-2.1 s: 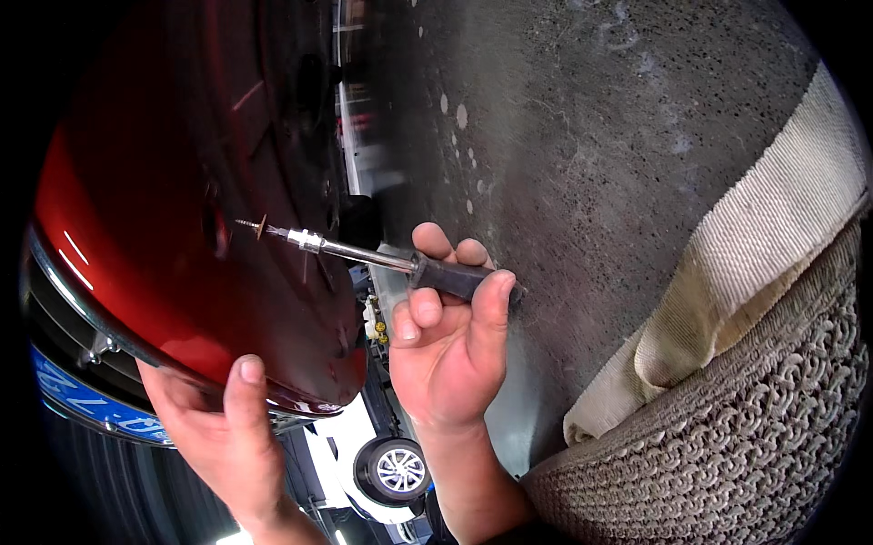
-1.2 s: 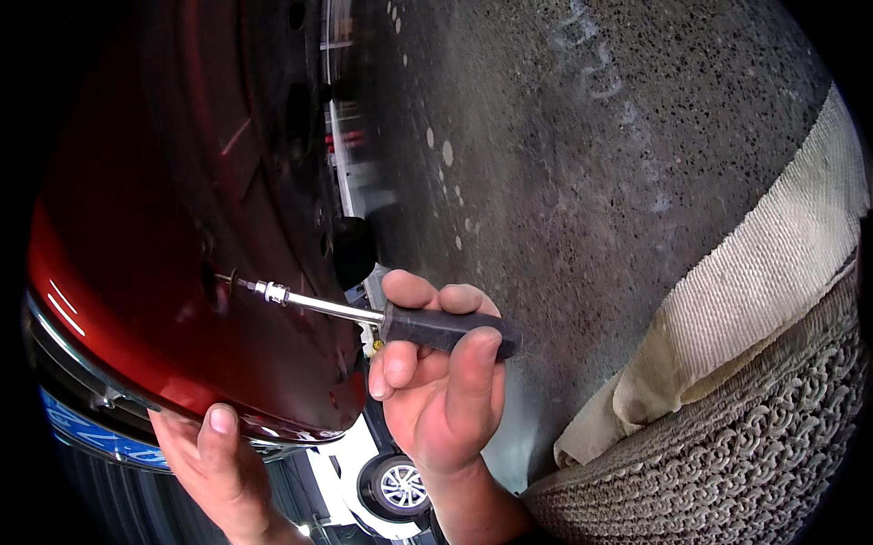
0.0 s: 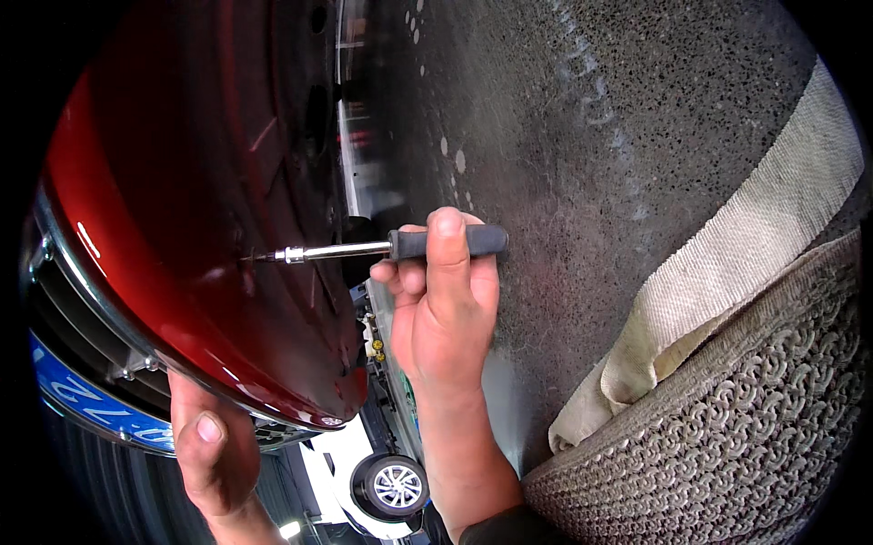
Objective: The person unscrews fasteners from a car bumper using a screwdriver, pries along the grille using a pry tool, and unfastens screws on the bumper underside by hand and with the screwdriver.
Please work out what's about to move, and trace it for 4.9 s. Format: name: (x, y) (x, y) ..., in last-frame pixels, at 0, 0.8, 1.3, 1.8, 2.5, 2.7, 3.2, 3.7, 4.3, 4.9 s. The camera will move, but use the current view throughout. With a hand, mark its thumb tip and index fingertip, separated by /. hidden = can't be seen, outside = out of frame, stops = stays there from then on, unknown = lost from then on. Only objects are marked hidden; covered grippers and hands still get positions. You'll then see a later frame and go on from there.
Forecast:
screwdriver with dark grey handle: (396, 245) (384, 236) (376, 241) (381, 242) (380, 234) stops
left hand: (199, 422)/(192, 306) (274, 344)/(223, 305) (272, 351)/(219, 307) (274, 352)/(215, 300) (276, 371)/(223, 309) (255, 402)/(213, 310) (284, 351)/(228, 300) (280, 360)/(228, 324) (286, 381)/(213, 316) (270, 382)/(213, 311)
right hand: (455, 216)/(432, 215) (415, 230)/(409, 203) (399, 219)/(390, 212) (385, 246)/(366, 212) (343, 240)/(323, 217) (338, 238)/(319, 229) (305, 234)/(306, 242) (309, 230)/(306, 250) (300, 222)/(294, 246) (296, 222)/(295, 255)

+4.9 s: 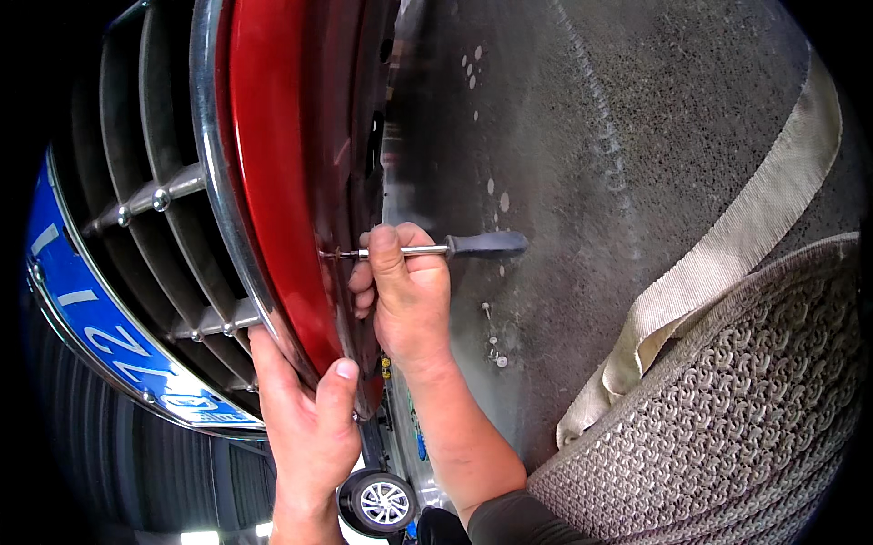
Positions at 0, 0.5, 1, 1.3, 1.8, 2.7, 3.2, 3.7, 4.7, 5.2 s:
left hand: (346, 358)/(285, 291) (387, 425)/(266, 329) (493, 326)/(511, 267) (477, 261)/(481, 245) (460, 269)/(462, 257) (331, 394)/(176, 206) (254, 184)/(290, 192) (321, 233)/(286, 190) (331, 222)/(297, 194) (335, 228)/(297, 201)
right hand: (382, 225)/(370, 253) (386, 224)/(373, 251) (390, 229)/(371, 253) (381, 224)/(372, 245) (501, 294)/(496, 242) (513, 257)/(510, 223) (515, 256)/(510, 222) (497, 245)/(497, 214) (485, 251)/(495, 207) (480, 228)/(482, 208)

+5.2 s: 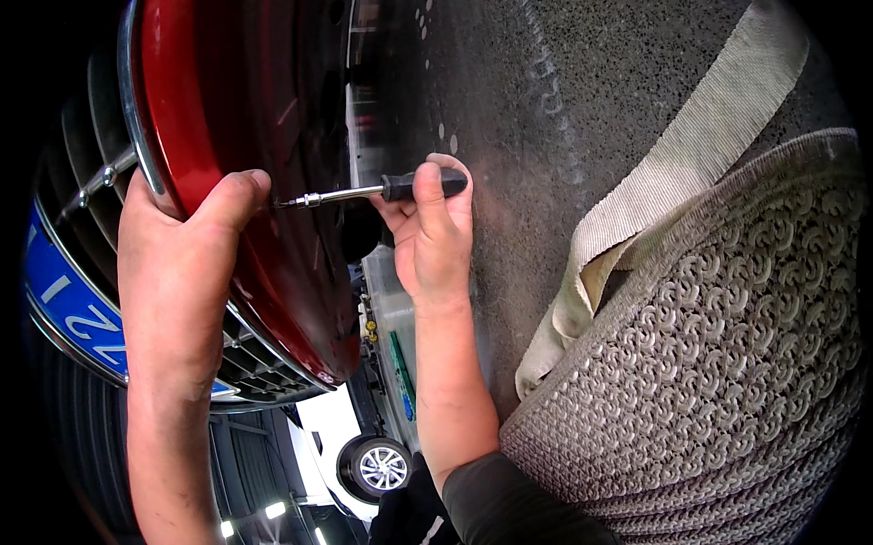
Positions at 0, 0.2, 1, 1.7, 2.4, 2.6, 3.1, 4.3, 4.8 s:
right hand: (424, 171)/(429, 152) (457, 170)/(447, 144) (440, 169)/(436, 147) (461, 172)/(449, 139) (463, 172)/(448, 138) (448, 167)/(438, 143) (438, 169)/(435, 140) (437, 177)/(449, 136) (441, 173)/(451, 140)

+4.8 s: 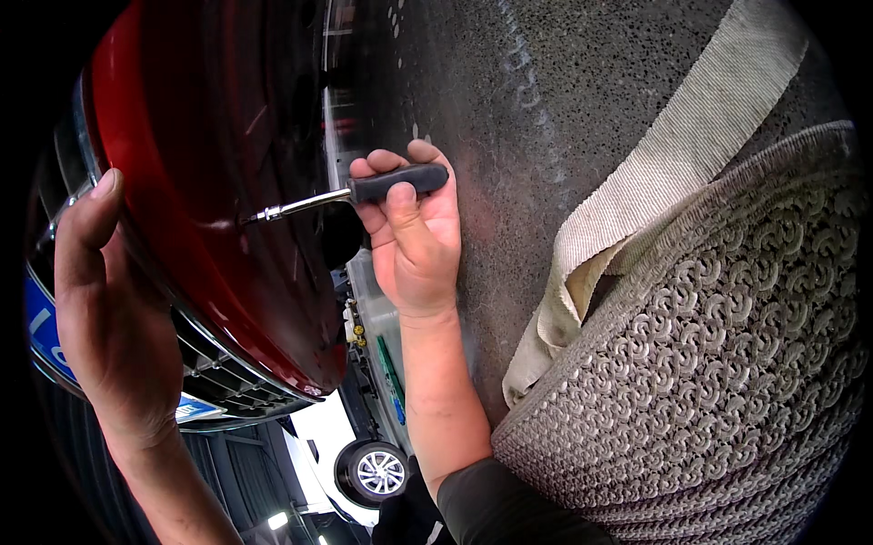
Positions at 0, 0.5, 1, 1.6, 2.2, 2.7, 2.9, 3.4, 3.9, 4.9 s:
left hand: (79, 274)/(110, 175) (82, 277)/(112, 177) (82, 272)/(114, 173) (84, 280)/(110, 176) (88, 277)/(115, 171) (86, 265)/(116, 172) (89, 265)/(117, 172) (101, 281)/(121, 176) (105, 286)/(127, 175) (107, 252)/(123, 176)
right hand: (410, 178)/(421, 142) (407, 180)/(417, 145) (412, 180)/(426, 139) (402, 187)/(424, 139) (398, 182)/(417, 154) (401, 178)/(408, 178) (399, 171)/(409, 180) (399, 159)/(407, 177) (400, 150)/(406, 175) (346, 179)/(310, 191)

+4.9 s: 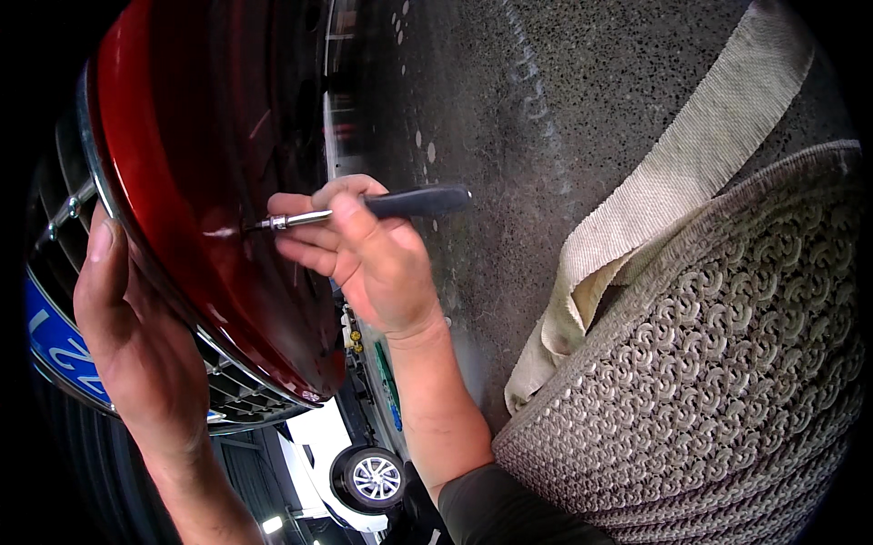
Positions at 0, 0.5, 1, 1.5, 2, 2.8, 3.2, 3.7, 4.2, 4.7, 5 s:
screwdriver with dark grey handle: (368, 208) (338, 237) (320, 241) (345, 196) outside outside outside hidden hidden hidden hidden
left hand: (107, 255)/(125, 176) (99, 261)/(137, 171) (105, 235)/(151, 160) (129, 231)/(168, 172) (136, 239)/(159, 172) (128, 258)/(149, 176) unknown
right hand: (353, 186)/(315, 197) (297, 240)/(274, 228) (291, 242)/(273, 218) (295, 210)/(287, 182) outside outside outside unknown

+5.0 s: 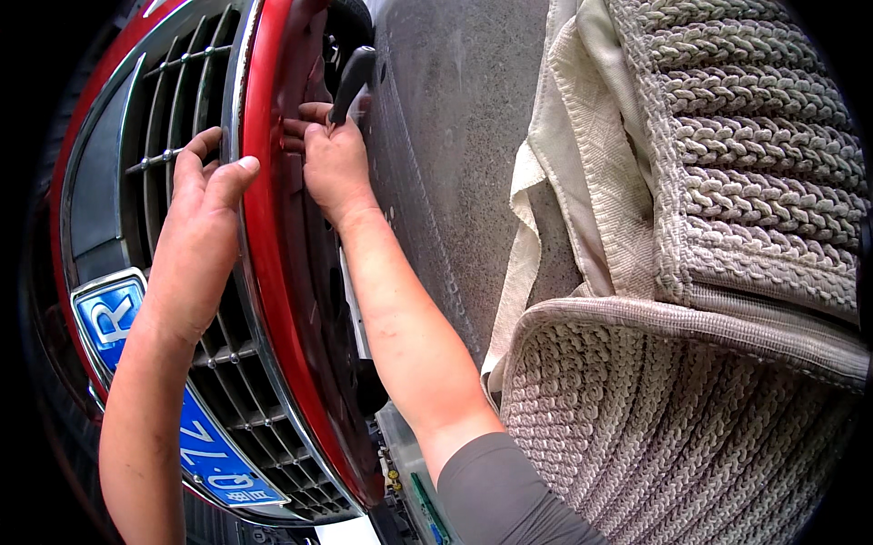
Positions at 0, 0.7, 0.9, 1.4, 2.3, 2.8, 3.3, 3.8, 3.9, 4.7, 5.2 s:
screwdriver with dark grey handle: (340, 108) (328, 129) (330, 128) (334, 131) (365, 157) (368, 157) (357, 146) (360, 136) (359, 138) (362, 140) (360, 124)
left hand: (244, 151)/(230, 134) (208, 123)/(246, 111) (206, 115)/(248, 99) (234, 85)/(275, 97) (228, 84)/(272, 109) (211, 92)/(259, 100) (220, 94)/(264, 95) (270, 113)/(269, 117) (275, 121)/(263, 119) (269, 125)/(270, 122) (252, 118)/(244, 123)
right hand: (321, 121)/(313, 103) (293, 150)/(275, 142) (300, 145)/(294, 123) (334, 151)/(353, 129) (360, 154)/(358, 153) (366, 151)/(365, 152) (358, 143)/(361, 145) (365, 133)/(385, 118) (363, 138)/(382, 122) (400, 132)/(409, 124) (461, 105)/(430, 104)

